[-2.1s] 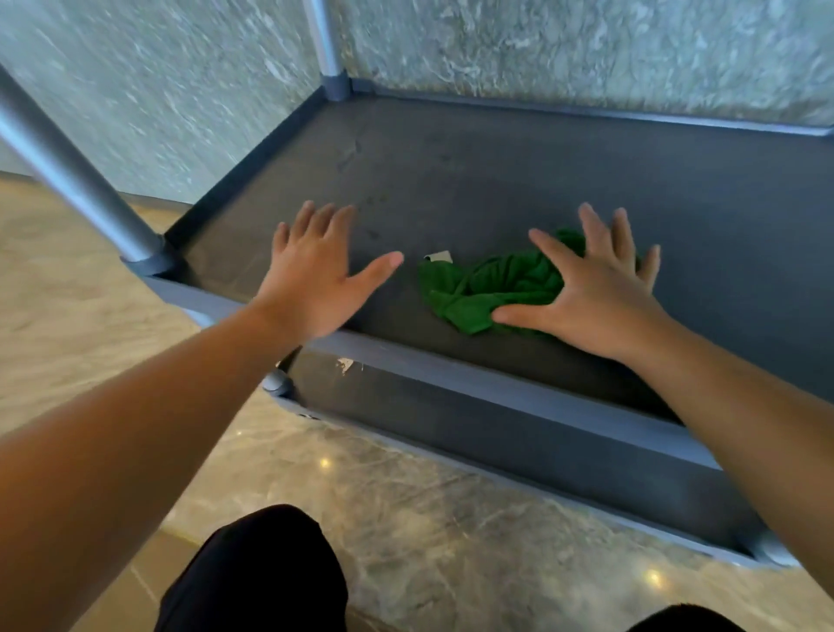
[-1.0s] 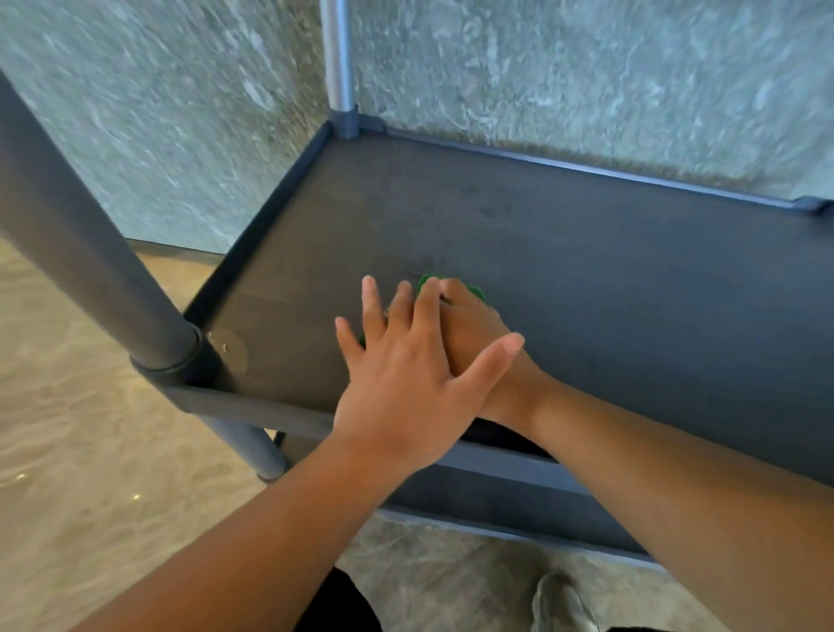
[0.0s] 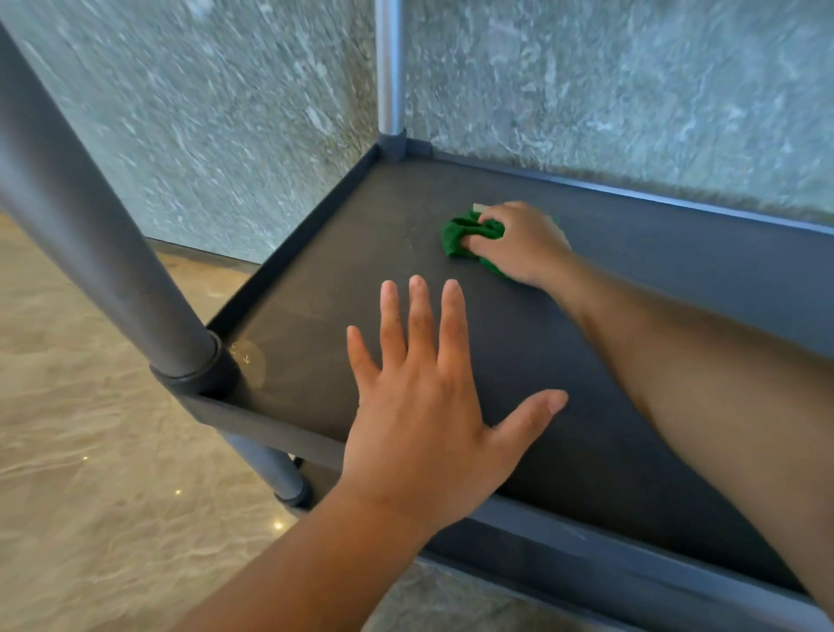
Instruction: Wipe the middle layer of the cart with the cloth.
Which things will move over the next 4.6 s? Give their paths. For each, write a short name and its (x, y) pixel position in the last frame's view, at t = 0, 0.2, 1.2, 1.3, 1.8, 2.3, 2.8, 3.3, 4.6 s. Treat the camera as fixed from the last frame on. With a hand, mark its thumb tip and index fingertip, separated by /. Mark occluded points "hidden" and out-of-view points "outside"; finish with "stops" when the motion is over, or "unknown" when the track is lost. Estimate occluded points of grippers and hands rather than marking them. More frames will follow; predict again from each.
green cloth: (477, 238) (465, 267) (484, 274) (489, 258) (467, 305) (508, 399) (447, 354) (399, 398) (328, 357)
left hand: (557, 387)/(446, 280) (552, 374)/(441, 273) (541, 368)/(442, 277) (544, 364)/(443, 277) (540, 357)/(441, 274) (522, 344)/(434, 273) (507, 350)/(415, 263) (409, 349)/(336, 260) (355, 324)/(261, 244)
right hand: (459, 242)/(473, 224) (437, 293)/(451, 264) (465, 267)/(503, 221) (471, 248)/(523, 207) (449, 340)/(445, 289) (506, 414)/(533, 397) (402, 366)/(392, 342) (347, 426)/(328, 382) (296, 376)/(265, 346)

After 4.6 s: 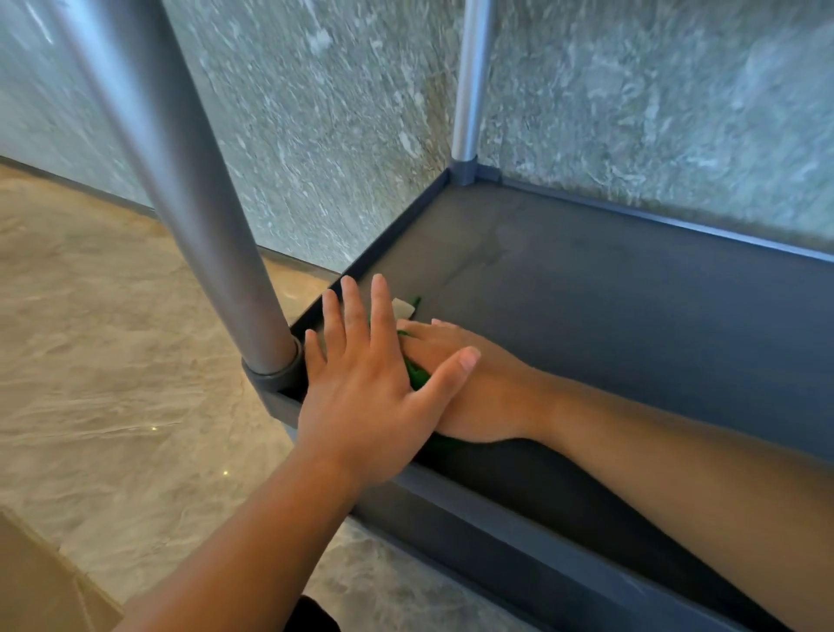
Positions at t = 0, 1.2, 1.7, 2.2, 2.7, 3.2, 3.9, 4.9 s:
green cloth: (417, 373) (490, 344) (519, 281) (525, 221) (502, 278) (513, 448) (589, 235) (447, 411)
left hand: (467, 349)/(376, 263) (518, 346)/(436, 269) (573, 384)/(492, 295) (562, 376)/(489, 293) (566, 341)/(465, 268) (545, 310)/(461, 266) (562, 331)/(474, 276) (479, 337)/(399, 258)
right hand: (388, 387)/(362, 355) (482, 366)/(485, 318) (509, 255)/(525, 231) (508, 204)/(546, 181) (485, 291)/(507, 252) (510, 465)/(488, 413) (582, 220)/(612, 198) (416, 434)/(389, 385)

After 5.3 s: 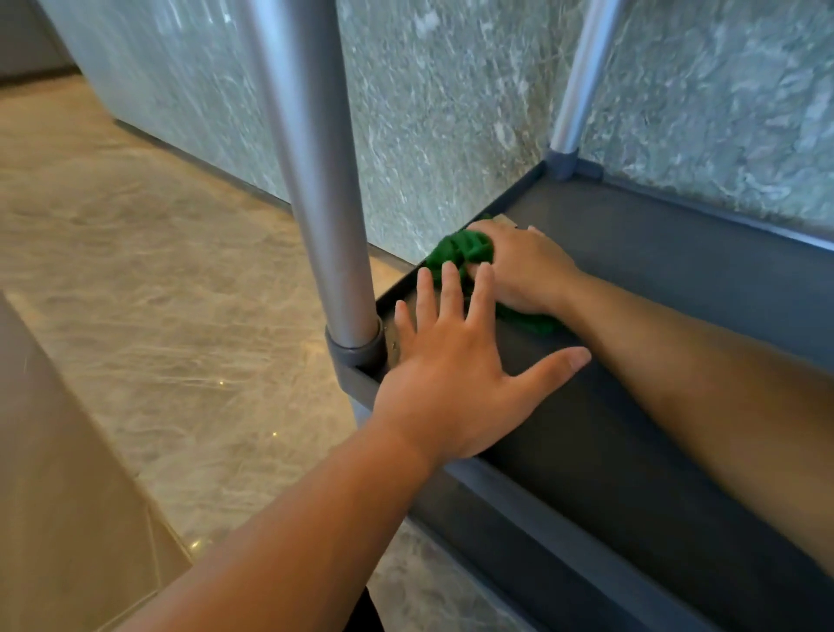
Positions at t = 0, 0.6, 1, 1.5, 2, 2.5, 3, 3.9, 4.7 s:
green cloth: (477, 265) (555, 205) (489, 274) (708, 520) (697, 401) (734, 251) (721, 308) (832, 570) (783, 255)
left hand: (574, 348)/(482, 254) (580, 353)/(477, 253) (577, 345)/(483, 258) (653, 391)/(560, 274) outside/(773, 356) outside/(721, 340) outside/(720, 334) outside/(800, 304) outside/(783, 378)
right hand: (463, 260)/(460, 236) (543, 192)/(563, 169) (472, 302)/(479, 256) (705, 548)/(669, 447) (677, 396)/(655, 341) (739, 230)/(776, 221) (702, 300)/(737, 279) (806, 558)/(770, 456) (801, 248)/(811, 245)

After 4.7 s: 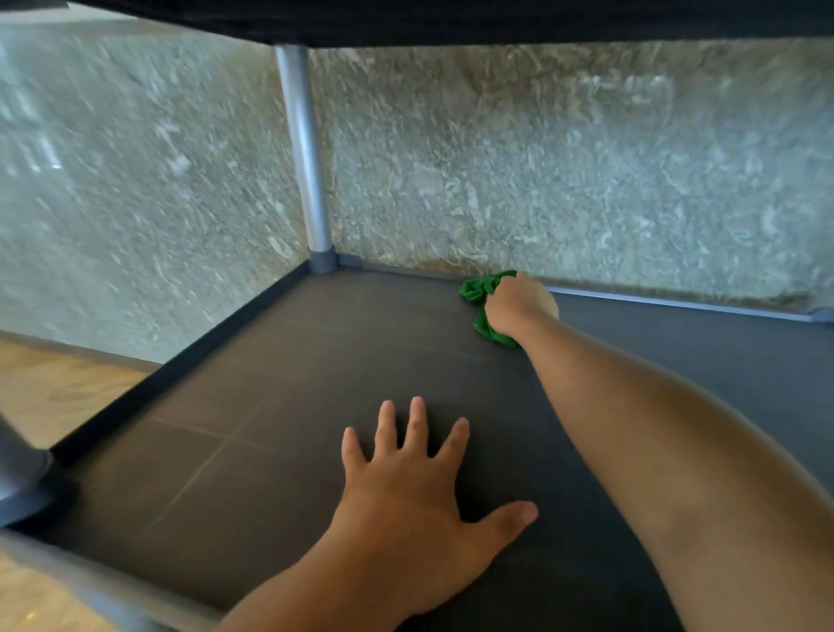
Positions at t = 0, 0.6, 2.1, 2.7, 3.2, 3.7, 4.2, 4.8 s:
green cloth: (491, 304) (491, 420) (553, 333) (637, 552) outside (622, 432) (608, 347) (680, 418)
left hand: (531, 506)/(469, 406) (530, 520)/(461, 417) (507, 494)/(480, 424) (505, 512)/(476, 437) (640, 506)/(562, 440) (663, 541)/(558, 442) (713, 563)/(565, 441) (666, 539)/(575, 437)
right hand: (496, 296)/(506, 292) (478, 416)/(481, 378) (540, 329)/(557, 303) (617, 597)/(602, 489) outside (618, 397)/(623, 373) (622, 327)/(624, 319) (693, 422)/(680, 383)

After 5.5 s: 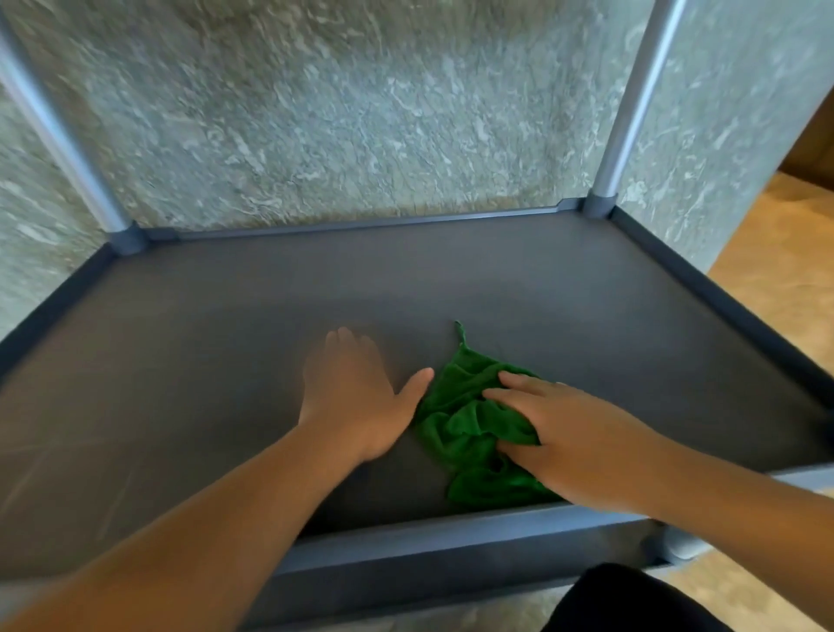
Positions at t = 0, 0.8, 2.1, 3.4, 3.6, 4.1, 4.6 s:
green cloth: (485, 427) (431, 249) (567, 424) (491, 248) (491, 242) (506, 254) (647, 407)
left hand: (426, 368)/(362, 332) (429, 370)/(363, 321) (447, 371)/(369, 325) (547, 382)/(473, 312) (556, 381)/(474, 314) (537, 374)/(475, 314) (551, 385)/(489, 323)
right hand: (489, 436)/(469, 380) (424, 230)/(436, 234) (575, 452)/(561, 393) (489, 232)/(499, 232) (487, 229)/(500, 224) (508, 254)/(515, 249) (658, 432)/(643, 366)

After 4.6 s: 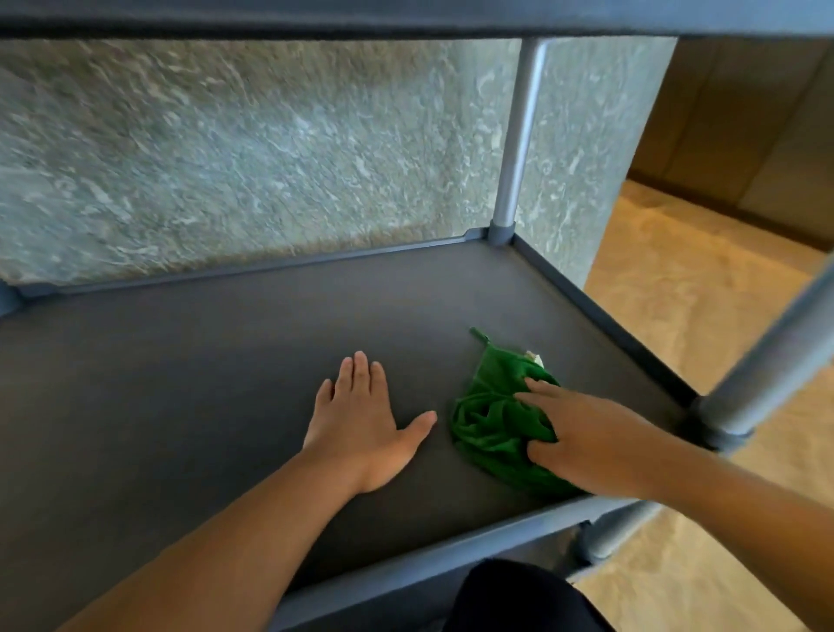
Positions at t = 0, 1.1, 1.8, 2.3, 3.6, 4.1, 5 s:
green cloth: (511, 417) (430, 273) (469, 332) (577, 434) (468, 271) (542, 324) (499, 427)
left hand: (429, 410)/(373, 356) (494, 399)/(415, 350) (478, 394)/(422, 344) (488, 382)/(429, 347) (501, 383)/(449, 339) (505, 381)/(455, 336) (82, 532)/(53, 484)
right hand: (518, 439)/(507, 379) (425, 257)/(442, 251) (467, 323)/(468, 311) (584, 431)/(603, 418) (457, 260)/(465, 270) (538, 320)/(549, 326) (452, 429)/(471, 380)

